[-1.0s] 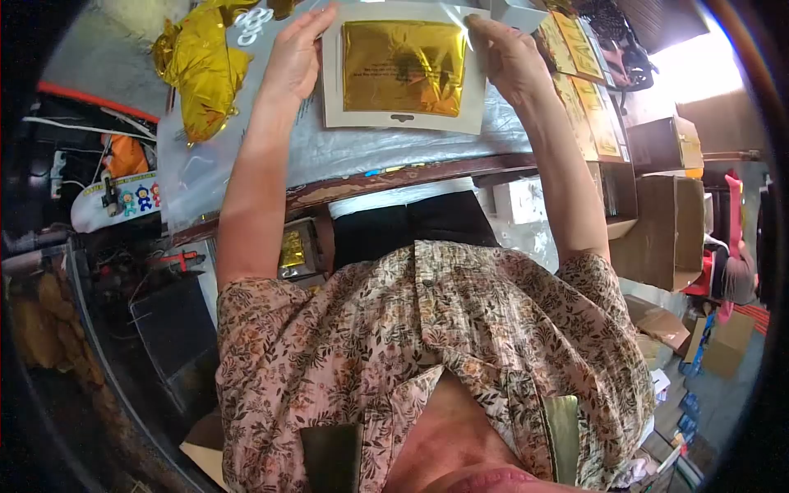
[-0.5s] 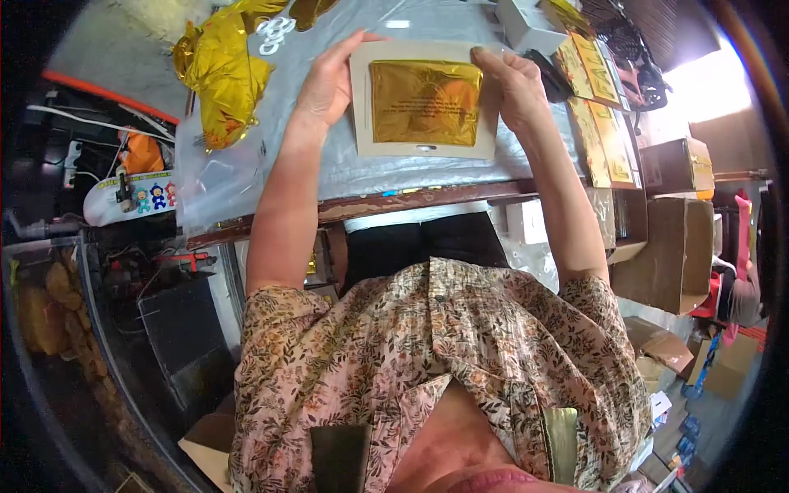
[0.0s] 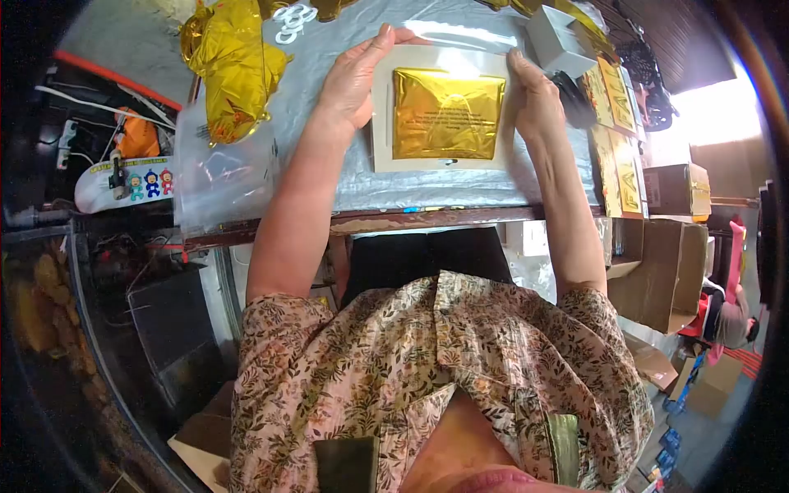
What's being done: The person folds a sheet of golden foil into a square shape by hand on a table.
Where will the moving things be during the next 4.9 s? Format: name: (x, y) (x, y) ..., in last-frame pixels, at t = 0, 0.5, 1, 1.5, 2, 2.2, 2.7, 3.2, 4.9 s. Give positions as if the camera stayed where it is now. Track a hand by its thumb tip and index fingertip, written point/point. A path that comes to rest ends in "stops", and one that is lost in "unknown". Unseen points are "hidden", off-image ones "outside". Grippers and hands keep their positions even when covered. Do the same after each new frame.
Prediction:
packaged gold foil square on white card: (445, 111) (449, 115) (449, 110) (419, 87) (424, 97) (422, 99) (428, 115) (434, 126) (326, 236)
left hand: (389, 29)/(416, 33) (398, 32)/(419, 38) (399, 34)/(419, 35) (352, 28)/(373, 26) (361, 34)/(381, 31) (371, 44)/(384, 37) (385, 63)/(391, 57) (362, 88)/(387, 75) (173, 305)/(169, 277)
right hand: (516, 52)/(502, 52) (435, 44)/(412, 13) (433, 8)/outside (651, 247)/(642, 231) (554, 300)/(542, 295) (554, 145)/(547, 114) (471, 65)/(466, 61) (481, 77)/(466, 71) (470, 90)/(458, 65)

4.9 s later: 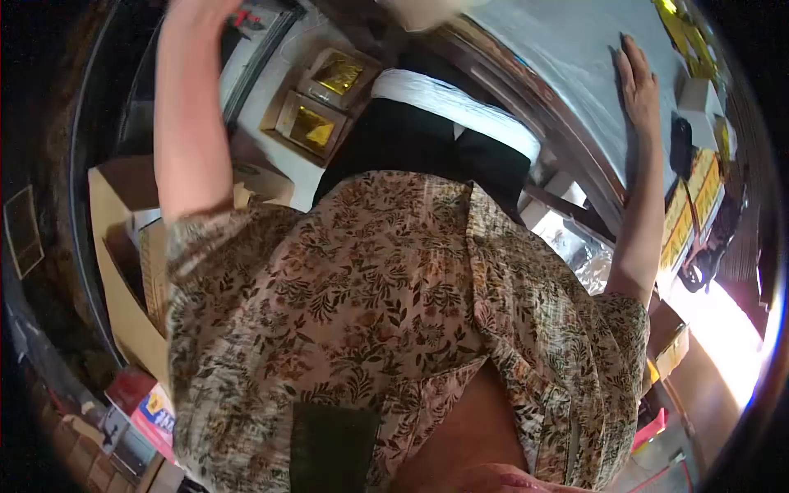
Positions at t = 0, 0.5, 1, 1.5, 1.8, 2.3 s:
packaged gold foil square on white card: (425, 10) (290, 95) (333, 70) hidden hidden hidden
left hand: outside (278, 128)/(281, 134) (293, 81)/(282, 70) outside outside (471, 3)/outside
right hand: (620, 57)/(624, 37) (621, 56)/(627, 39) (621, 58)/(628, 43) (630, 60)/(639, 51) (631, 61)/(637, 51) outside

